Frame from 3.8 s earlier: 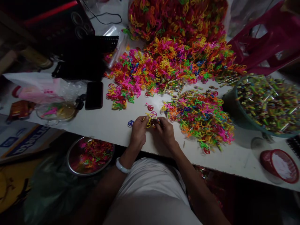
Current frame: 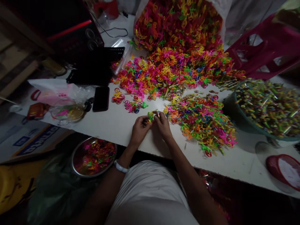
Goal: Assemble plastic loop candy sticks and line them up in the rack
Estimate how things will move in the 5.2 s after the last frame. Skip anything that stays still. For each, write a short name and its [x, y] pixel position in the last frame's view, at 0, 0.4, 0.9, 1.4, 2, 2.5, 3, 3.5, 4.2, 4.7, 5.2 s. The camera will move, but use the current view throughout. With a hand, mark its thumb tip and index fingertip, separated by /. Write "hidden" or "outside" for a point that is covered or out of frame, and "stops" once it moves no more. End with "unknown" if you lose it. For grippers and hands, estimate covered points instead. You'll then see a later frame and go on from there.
green and orange loop toy: [151, 116] [153, 117] [159, 121] [155, 120] [154, 121] [153, 120] [154, 118] [155, 119] [155, 119] [155, 121] [154, 123]
wrapped candy stick: [157, 115] [155, 115] [165, 117] [163, 116] [161, 116] [162, 116] [163, 115] [161, 116] [163, 117] [162, 123] [160, 124]
left hand: [152, 123]/[149, 118] [151, 127]/[152, 123] [154, 122]/[150, 118] [148, 120]/[143, 116] [147, 120]/[143, 115] [144, 120]/[141, 115] [149, 121]/[141, 112] [149, 120]/[141, 112] [151, 121]/[142, 113] [148, 120]/[136, 112] [148, 121]/[148, 118]
right hand: [154, 116]/[152, 113] [154, 118]/[151, 113] [161, 118]/[161, 115] [160, 118]/[157, 116] [158, 117]/[157, 118] [159, 116]/[158, 118] [159, 116]/[159, 115] [159, 117]/[158, 115] [158, 118]/[159, 115] [157, 123]/[159, 121] [157, 125]/[156, 123]

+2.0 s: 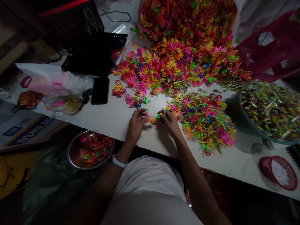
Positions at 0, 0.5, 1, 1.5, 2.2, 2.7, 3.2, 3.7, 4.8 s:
wrapped candy stick: [164, 112] [165, 113] [166, 112] [164, 113] [165, 114] [165, 120] [162, 122] [160, 118] [155, 125]
left hand: [149, 116]/[145, 110] [146, 116]/[143, 110] [152, 117]/[143, 107] [152, 117]/[143, 108] [154, 117]/[144, 108] [150, 116]/[138, 107] [151, 117]/[150, 115] [146, 115]/[146, 115] [147, 119]/[148, 116]
right hand: [161, 114]/[160, 115] [162, 113]/[161, 115] [162, 112]/[161, 111] [163, 114]/[161, 112] [161, 115]/[162, 112] [160, 120]/[162, 118] [160, 121]/[158, 119] [155, 116]/[154, 116] [155, 122]/[152, 117]

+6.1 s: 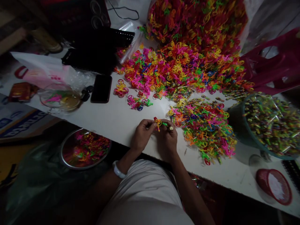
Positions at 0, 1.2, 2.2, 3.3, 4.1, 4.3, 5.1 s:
green and orange loop toy: [161, 123] [159, 125] [156, 121] [157, 128] [160, 122] [160, 122] [160, 126]
pink loop toy with yellow and green wheels: [156, 124] [156, 124] [155, 126] [153, 128] [155, 129] [154, 129] [141, 123]
wrapped candy stick: [170, 128] [172, 127] [167, 120] [170, 123] [165, 120] [165, 120] [168, 120]
left hand: [156, 123]/[155, 123] [156, 123]/[156, 125] [156, 127]/[155, 127] [155, 126]/[152, 130] [156, 128]/[155, 126] [156, 128]/[154, 126] [142, 116]/[143, 116]

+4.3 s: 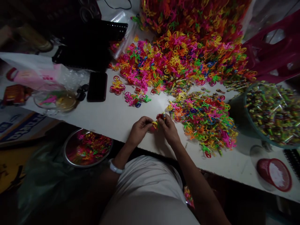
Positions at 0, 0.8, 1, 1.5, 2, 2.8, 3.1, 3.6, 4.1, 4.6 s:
green and orange loop toy: [159, 118] [159, 121] [159, 120] [156, 122] [158, 123] [158, 123] [207, 117] hidden hidden hidden
pink loop toy with yellow and green wheels: [153, 126] [139, 120] [135, 118] [126, 114] [126, 114] [126, 114] [126, 114] [129, 112] [145, 115] [145, 116]
wrapped candy stick: [164, 116] [167, 115] [169, 115] [173, 117] [162, 124] [159, 126] [209, 121] hidden hidden hidden
left hand: [155, 124]/[153, 122] [140, 113]/[141, 112] [138, 110]/[140, 106] [157, 119]/[155, 121] [158, 120]/[156, 122] [155, 121]/[154, 123] [145, 115]/[144, 112] [136, 114]/[132, 112] [148, 114]/[145, 114] [148, 113]/[145, 115]
right hand: [159, 118]/[158, 119] [162, 116]/[160, 113] [163, 115]/[160, 113] [167, 123]/[164, 120] [160, 127]/[158, 121] [159, 131]/[156, 125] [199, 123]/[203, 117] [164, 106]/[162, 101] [175, 97]/[174, 93] [170, 95]/[167, 91]

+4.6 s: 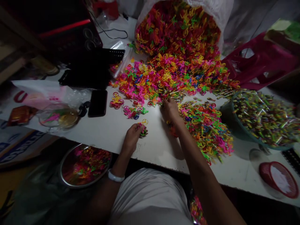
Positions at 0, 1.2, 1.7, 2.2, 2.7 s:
pink loop toy with yellow and green wheels: [143, 127] [144, 126] [144, 127] [140, 129] [145, 133]
wrapped candy stick: [165, 99] [150, 128] [151, 128] [146, 131] [147, 136]
left hand: [146, 124]/[144, 126] [144, 123]/[143, 124] [144, 124]/[143, 125] [142, 127]/[141, 129] [144, 130]/[142, 130]
right hand: [165, 105]/[163, 102] [151, 127]/[148, 126] [149, 129]/[147, 127] [146, 134]/[145, 133] [146, 138]/[145, 136]

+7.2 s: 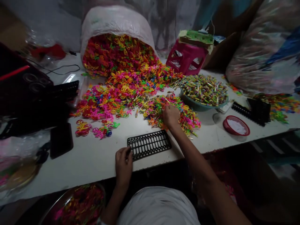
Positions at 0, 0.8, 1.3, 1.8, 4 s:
black plastic slotted rack: [149, 144] [156, 144] hidden hidden [151, 143]
green and orange loop toy with candy stick: [167, 103] [150, 127] [139, 139] [139, 132] hidden
left hand: [131, 152]/[130, 147] [135, 146]/[134, 137] unknown
right hand: [164, 109]/[166, 110] [157, 124]/[154, 121] [143, 132]/[136, 137] [143, 134]/[142, 133] unknown

